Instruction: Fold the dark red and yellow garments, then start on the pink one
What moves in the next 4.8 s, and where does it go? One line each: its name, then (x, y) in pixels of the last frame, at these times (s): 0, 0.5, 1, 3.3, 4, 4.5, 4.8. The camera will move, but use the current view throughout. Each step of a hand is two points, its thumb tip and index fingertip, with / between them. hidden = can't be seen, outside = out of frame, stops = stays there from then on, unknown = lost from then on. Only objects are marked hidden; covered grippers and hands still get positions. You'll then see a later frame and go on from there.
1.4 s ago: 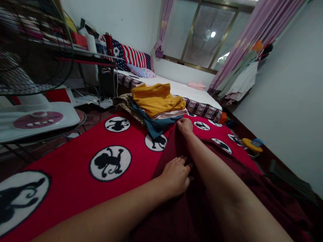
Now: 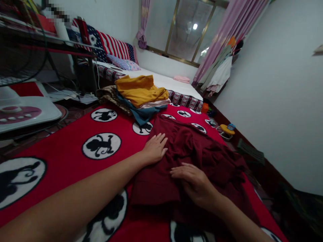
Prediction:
dark red zip sweatshirt: (189, 165) (192, 174) (192, 173) (180, 169) (183, 170) stops
left hand: (167, 149)/(168, 139) (168, 149)/(167, 135) (173, 142)/(175, 135) (133, 107)/(133, 106) (168, 139)/(173, 141) (180, 168)/(187, 163) (183, 172)/(190, 162)
right hand: (185, 178)/(174, 175) (232, 137)/(227, 143) unknown

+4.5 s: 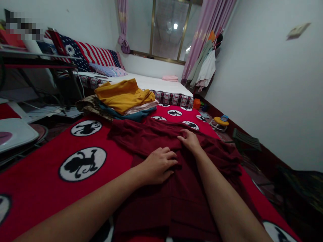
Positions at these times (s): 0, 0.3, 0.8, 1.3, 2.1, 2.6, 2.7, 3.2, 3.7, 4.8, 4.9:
dark red zip sweatshirt: (179, 175) (180, 173) (172, 173) (174, 174) stops
left hand: (173, 173)/(180, 165) (176, 177)/(184, 164) (163, 144)/(166, 146) (124, 130)/(119, 131) (148, 123)/(150, 120) (158, 150)/(159, 136) (152, 147)/(158, 141) (158, 153)/(155, 152) (159, 151)/(159, 151) (146, 139)/(152, 136) (145, 136)/(149, 132)
right hand: (178, 136)/(180, 131) (182, 129)/(182, 130) (166, 134)/(168, 124) (153, 144)/(154, 136) (179, 130)/(181, 129) (180, 126)/(179, 127) (182, 125)/(180, 127) (188, 137)/(186, 135) (169, 136)/(168, 128) (155, 135)/(152, 130) (149, 143)/(150, 134)

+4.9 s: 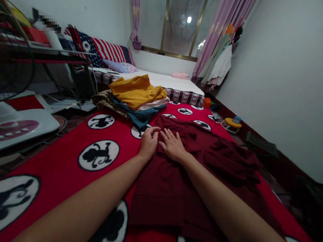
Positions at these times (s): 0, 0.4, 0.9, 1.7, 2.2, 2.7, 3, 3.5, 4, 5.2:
dark red zip sweatshirt: (184, 175) (190, 175) (193, 176) (186, 174) (182, 171) (181, 171) (179, 169) (175, 166) (174, 168) (175, 169)
left hand: (156, 133)/(160, 129) (167, 138)/(171, 134) (169, 142)/(171, 140) (172, 150)/(179, 142) (170, 154)/(178, 146) (165, 135)/(166, 130) (150, 128)/(148, 115) (141, 115)/(141, 114) (164, 136)/(166, 129) (153, 137)/(162, 129)
right hand: (160, 141)/(161, 131) (164, 164)/(163, 147) (224, 167)/(222, 164) (208, 152)/(206, 148) (239, 202)/(231, 200) (212, 159)/(211, 161) (207, 136)/(204, 127) (202, 120)/(200, 120) (193, 137)/(192, 132) (204, 219)/(195, 196)

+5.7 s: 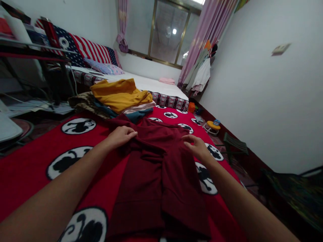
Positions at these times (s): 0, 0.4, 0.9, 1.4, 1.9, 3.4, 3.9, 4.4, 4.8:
left hand: (137, 134)/(137, 138) (126, 131)/(122, 124) (119, 130)/(110, 127) (136, 106)/(139, 103) (147, 144)/(143, 139) (161, 155)/(164, 151) (157, 150)/(160, 151) (154, 162)/(157, 159) (153, 146)/(151, 148)
right hand: (185, 142)/(181, 139) (173, 136)/(177, 132) (147, 155)/(143, 152) (167, 134)/(162, 130) (169, 134)/(172, 131) (204, 134)/(203, 134) unknown

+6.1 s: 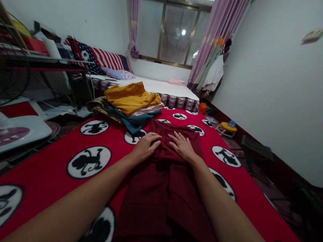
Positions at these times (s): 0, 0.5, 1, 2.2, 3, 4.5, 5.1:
dark red zip sweatshirt: (168, 175) (167, 171) (169, 171) (168, 177) (169, 176) (171, 144) (171, 145)
left hand: (161, 141)/(164, 138) (160, 131)/(159, 125) (154, 126)/(153, 121) (163, 133)/(164, 125) (154, 159)/(161, 163) (153, 126)/(150, 127) (176, 149)/(175, 139)
right hand: (169, 143)/(168, 136) (169, 144)/(168, 134) (191, 135)/(191, 128) (175, 137)/(171, 131) (201, 219)/(188, 219) (194, 139)/(193, 138) (175, 144)/(173, 137)

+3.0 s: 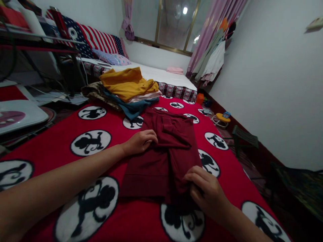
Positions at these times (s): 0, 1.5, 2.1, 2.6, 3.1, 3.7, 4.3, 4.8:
dark red zip sweatshirt: (164, 155) (167, 129) (167, 130) (166, 132) (177, 103) (171, 123) (169, 124) (167, 124)
left hand: (151, 141)/(157, 145) (150, 112)/(147, 113) (172, 133)/(171, 125) (159, 115)/(152, 110) (165, 97)/(165, 87) (154, 127)/(158, 121) (168, 116)/(168, 110) (156, 117)/(148, 111)
right hand: (189, 185)/(179, 185) (188, 124)/(188, 124) (171, 130)/(169, 123) (181, 122)/(188, 120) (197, 100)/(200, 96) (188, 129)/(190, 122) (180, 116)/(180, 112) (181, 123)/(192, 122)

